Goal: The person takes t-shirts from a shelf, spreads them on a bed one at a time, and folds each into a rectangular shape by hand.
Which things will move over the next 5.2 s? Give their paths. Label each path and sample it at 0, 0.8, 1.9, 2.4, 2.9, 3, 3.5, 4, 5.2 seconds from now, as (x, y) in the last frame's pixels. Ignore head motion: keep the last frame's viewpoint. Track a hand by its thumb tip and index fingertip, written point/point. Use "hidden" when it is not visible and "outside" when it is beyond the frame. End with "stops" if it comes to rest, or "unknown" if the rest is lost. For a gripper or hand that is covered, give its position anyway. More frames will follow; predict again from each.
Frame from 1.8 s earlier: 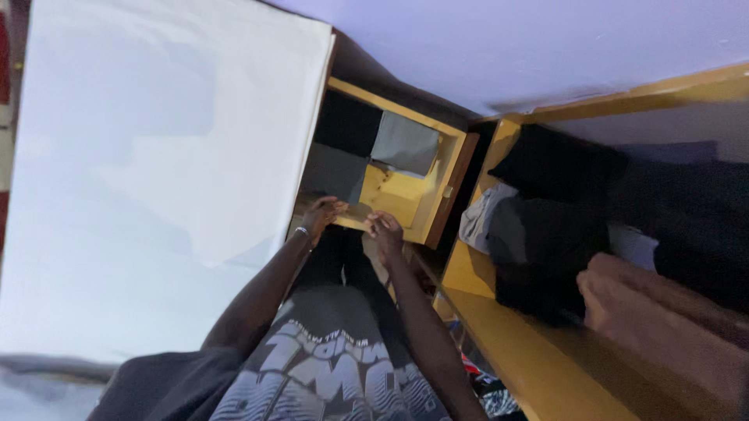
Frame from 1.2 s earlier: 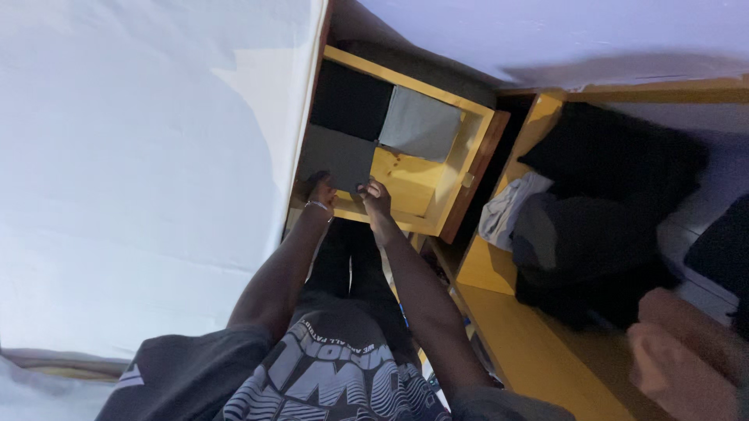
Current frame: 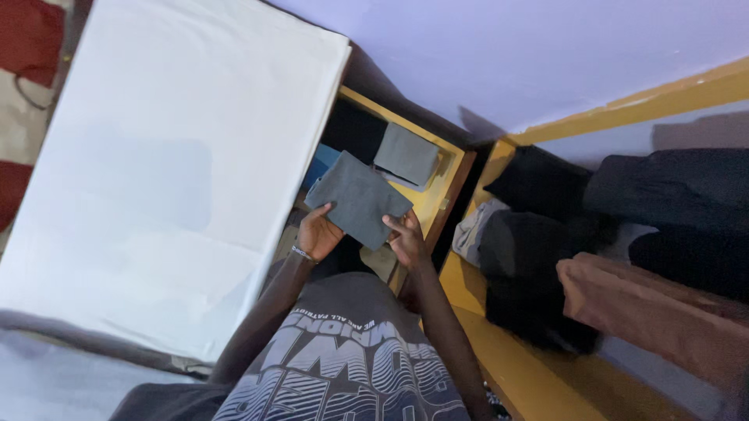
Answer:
dark grey printed t-shirt: (359, 199) (293, 251) (210, 211) (200, 211) (217, 217) (224, 209) (233, 203) (233, 202) (227, 228)
left hand: (328, 205)/(342, 194) (264, 260)/(270, 248) (227, 241)/(229, 233) (239, 244)/(227, 228) (231, 247)/(224, 244) (231, 247)/(225, 245) (237, 239)/(235, 241) (231, 232)/(226, 234) (221, 286)/(199, 298)
right hand: (387, 218)/(390, 199) (326, 251)/(322, 247) (243, 215)/(242, 191) (211, 236)/(209, 217) (234, 215)/(231, 198) (248, 202)/(245, 190) (248, 217)/(247, 201) (252, 224)/(237, 201) (251, 230)/(236, 211)

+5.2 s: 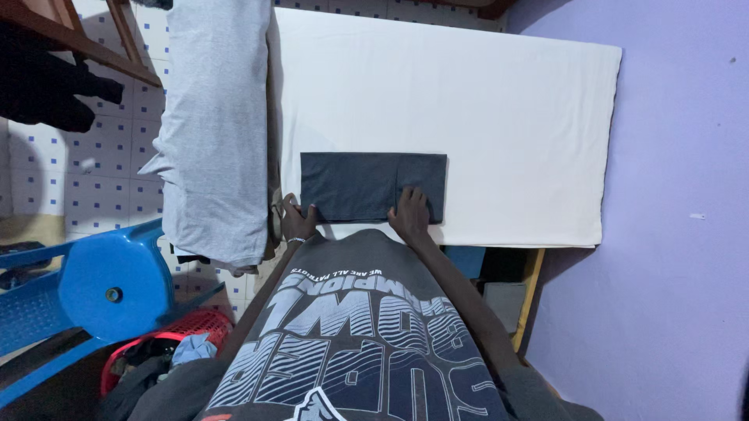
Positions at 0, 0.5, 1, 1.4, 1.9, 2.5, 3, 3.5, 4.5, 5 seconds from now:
dark grey printed t-shirt: (373, 187) (393, 190) (400, 187) (402, 186) (402, 185) (406, 184) (405, 209) (410, 117) (391, 115) (394, 131)
left hand: (313, 208)/(289, 194) (313, 211)/(294, 194) (309, 209)/(303, 213) (314, 208)/(307, 211) (322, 189)/(329, 182) (329, 184)/(336, 180) (338, 133)/(342, 140) (366, 115)/(359, 106) (371, 216)/(374, 205) (365, 177)/(366, 180)
right hand: (394, 210)/(406, 192) (480, 209)/(479, 199) (477, 210)/(490, 214) (487, 210)/(493, 216) (483, 213)/(487, 214) (487, 209)/(484, 212) (474, 258)/(470, 255) (427, 246)/(425, 247) (391, 195)/(397, 180) (446, 211)/(439, 193)

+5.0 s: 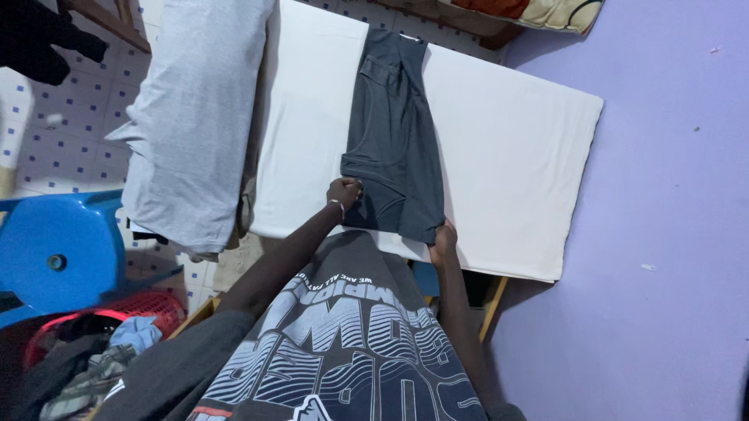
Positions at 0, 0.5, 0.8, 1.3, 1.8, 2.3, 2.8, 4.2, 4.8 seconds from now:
dark grey printed t-shirt: (394, 140) (380, 137) (376, 145) (383, 146) (367, 218) (450, 114) (412, 170) (400, 142) (393, 143)
left hand: (361, 182)/(360, 186) (357, 212)/(356, 197) (319, 176)/(329, 176) (241, 165)/(237, 136) (263, 224)/(278, 217) (291, 48)/(295, 23) (331, 198)/(310, 178) (357, 76)/(356, 74) (365, 86)/(356, 73)
right hand: (436, 226)/(430, 208) (431, 219)/(421, 207) (434, 199)/(425, 197) (526, 203)/(523, 177) (462, 258)/(454, 251) (643, 183)/(630, 152) (502, 254)/(506, 256) (521, 162)/(517, 167) (496, 136)/(498, 134)

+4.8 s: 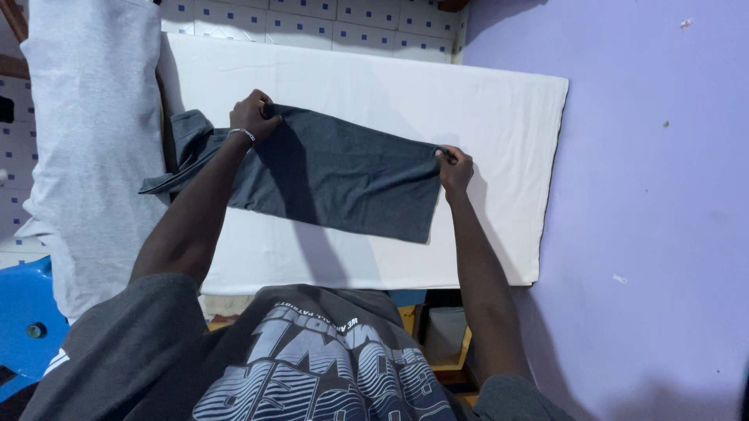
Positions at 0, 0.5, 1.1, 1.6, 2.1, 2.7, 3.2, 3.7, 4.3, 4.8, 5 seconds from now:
dark grey printed t-shirt: (328, 172) (328, 180) (336, 233) (388, 297) (242, 217) (101, 129) (107, 140) (90, 136) (90, 143) (142, 179) (142, 179)
left hand: (280, 118)/(268, 104) (275, 144)/(262, 137) (249, 245)/(230, 243) (203, 277)/(244, 280) (131, 372)/(149, 335) (62, 313)/(69, 291) (106, 272)/(102, 265) (73, 294)/(91, 280) (133, 276)/(112, 261) (173, 284)/(163, 265) (190, 279)/(176, 268)
right hand: (437, 153)/(441, 149) (445, 169)/(445, 164) (483, 241)/(484, 245) (581, 342)/(542, 306) (227, 114)/(208, 102) outside (128, 259)/(115, 237) (126, 252)/(139, 241) (184, 278)/(194, 262) (300, 282)/(311, 272) (336, 303)/(346, 293)

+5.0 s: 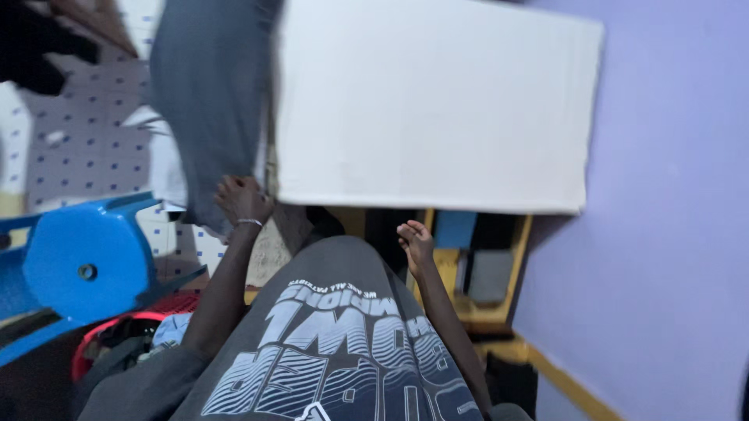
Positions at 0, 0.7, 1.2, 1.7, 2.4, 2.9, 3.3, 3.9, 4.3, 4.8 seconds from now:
bright blue t-shirt: (455, 228) (455, 228) (455, 228) (450, 206) (449, 207) (454, 230) (479, 254) (457, 222) (416, 194) (396, 154)
left hand: (265, 198)/(252, 187) (416, 240)/(418, 238) (430, 218)/(430, 219) (453, 199)/(444, 201) (438, 207)/(432, 208) (440, 226)/(437, 225) (466, 237)/(460, 241) (444, 220)/(445, 216) (387, 194)/(388, 187) (377, 182)/(375, 173)
right hand: (400, 228)/(408, 222) (453, 273)/(458, 273) (441, 255)/(442, 254) (437, 233)/(436, 234) (454, 224)/(449, 224) (459, 252)/(453, 246) (495, 275)/(489, 259) (473, 238)/(470, 228) (429, 202)/(426, 189) (411, 153)/(423, 131)

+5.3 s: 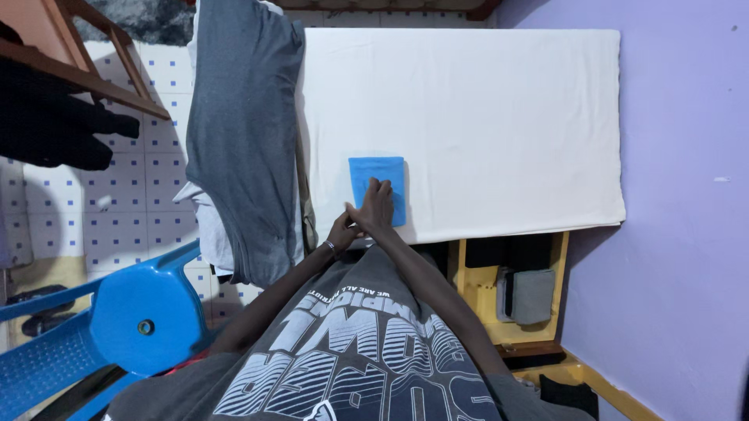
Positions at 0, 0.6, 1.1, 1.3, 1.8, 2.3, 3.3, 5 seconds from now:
bright blue t-shirt: (377, 187) (367, 192) (390, 199) (389, 199) (386, 194) (404, 191) (412, 193) (410, 140)
left hand: (365, 225)/(365, 212) (351, 211)/(349, 206) (343, 221)/(342, 217) (340, 213)/(334, 212) (348, 185)/(336, 186) (344, 193)/(337, 193) (342, 197)/(337, 194) (355, 58)/(354, 48)
right hand: (350, 205)/(373, 181) (362, 200)/(366, 180) (445, 204)/(446, 195) (433, 201)/(444, 193) (389, 201)/(410, 169) (468, 193)/(468, 179) (480, 198)/(491, 179) (483, 256)/(484, 245)

